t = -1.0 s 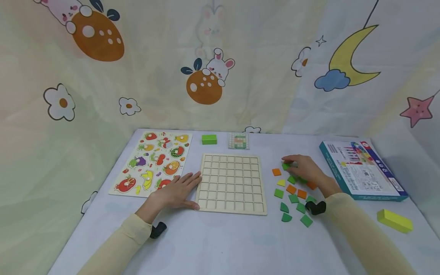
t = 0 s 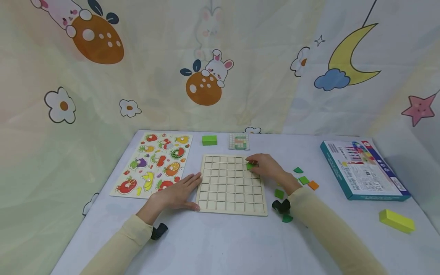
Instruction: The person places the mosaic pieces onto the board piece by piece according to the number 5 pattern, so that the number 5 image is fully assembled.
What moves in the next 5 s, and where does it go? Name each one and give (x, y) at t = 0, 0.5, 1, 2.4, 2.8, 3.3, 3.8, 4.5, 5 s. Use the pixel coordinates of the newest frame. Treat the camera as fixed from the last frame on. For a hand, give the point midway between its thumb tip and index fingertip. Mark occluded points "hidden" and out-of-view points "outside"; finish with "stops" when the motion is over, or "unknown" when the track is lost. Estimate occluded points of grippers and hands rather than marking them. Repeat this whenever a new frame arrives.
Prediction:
light green square tile: (304, 180) (304, 180) (304, 180) (303, 180) (301, 177) (260, 164) (241, 163) (239, 165) (239, 166)
right hand: (250, 165) (247, 166) (247, 165) (302, 181) (299, 178) (259, 166) (237, 165) (237, 163) (275, 164)

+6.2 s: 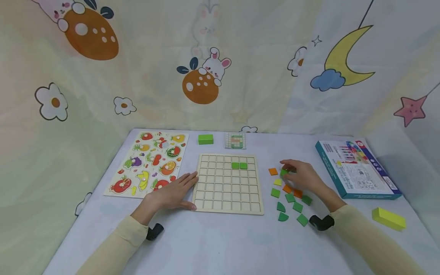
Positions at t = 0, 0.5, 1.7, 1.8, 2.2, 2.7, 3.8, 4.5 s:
light green square tile: (284, 173) (243, 160) (228, 165) stops
dark green quarter-circle tile: (294, 170) (294, 170) (294, 170) (294, 170) (294, 169) (293, 168) (292, 169) (285, 168)
right hand: (283, 170) (242, 158) (227, 164) (230, 163) (263, 157) (294, 168) (293, 167) (285, 165)

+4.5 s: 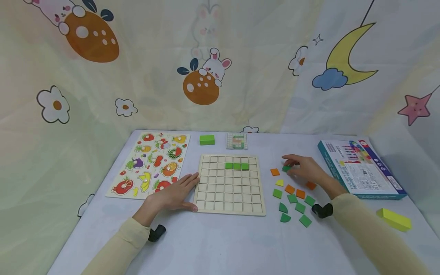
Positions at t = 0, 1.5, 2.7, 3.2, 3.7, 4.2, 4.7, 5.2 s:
dark green quarter-circle tile: (287, 168) (221, 164) stops
orange square tile: (275, 172) (275, 172) hidden (275, 172) (274, 172) (256, 167) (226, 172) (221, 172)
right hand: (287, 165) (219, 164) (257, 165) (277, 171) (276, 173) (257, 169) (225, 173) (221, 174)

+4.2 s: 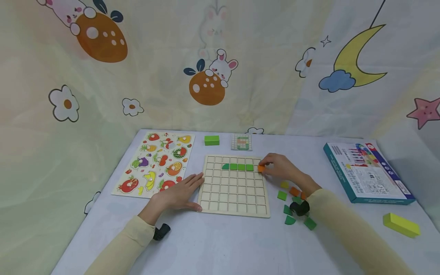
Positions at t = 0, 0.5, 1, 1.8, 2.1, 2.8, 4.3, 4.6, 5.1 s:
orange square tile: (261, 168) (230, 173) (226, 173) stops
orange square tile: (316, 187) (316, 187) (316, 187) (316, 187) (316, 187) (317, 186) (229, 178) (225, 179) (224, 180)
right hand: (262, 170) (230, 174) (226, 175) (255, 170) (296, 175) (318, 186) (228, 178) (223, 180) (223, 181)

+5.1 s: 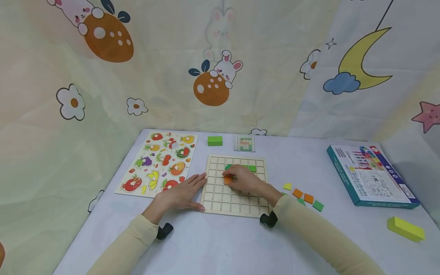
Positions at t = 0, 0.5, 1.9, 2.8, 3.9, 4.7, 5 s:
orange square tile: (309, 199) (309, 199) (309, 199) (308, 194) (237, 180) stops
right hand: (226, 181) (226, 182) (305, 191) (307, 193) (236, 181) (235, 182) (242, 178)

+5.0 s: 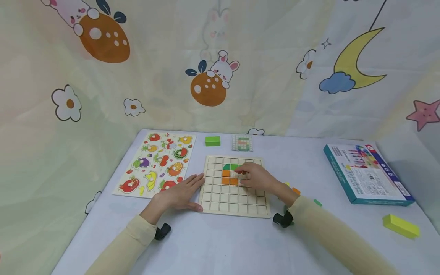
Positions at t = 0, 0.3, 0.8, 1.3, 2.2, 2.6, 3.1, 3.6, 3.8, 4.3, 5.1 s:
orange square tile: hidden hidden (294, 191) (295, 190) (249, 178) (242, 181) stops
right hand: (240, 178) (271, 177) (296, 189) (294, 189) (246, 178) (239, 180) (240, 181) (241, 180) (247, 178) (284, 177) (285, 184)

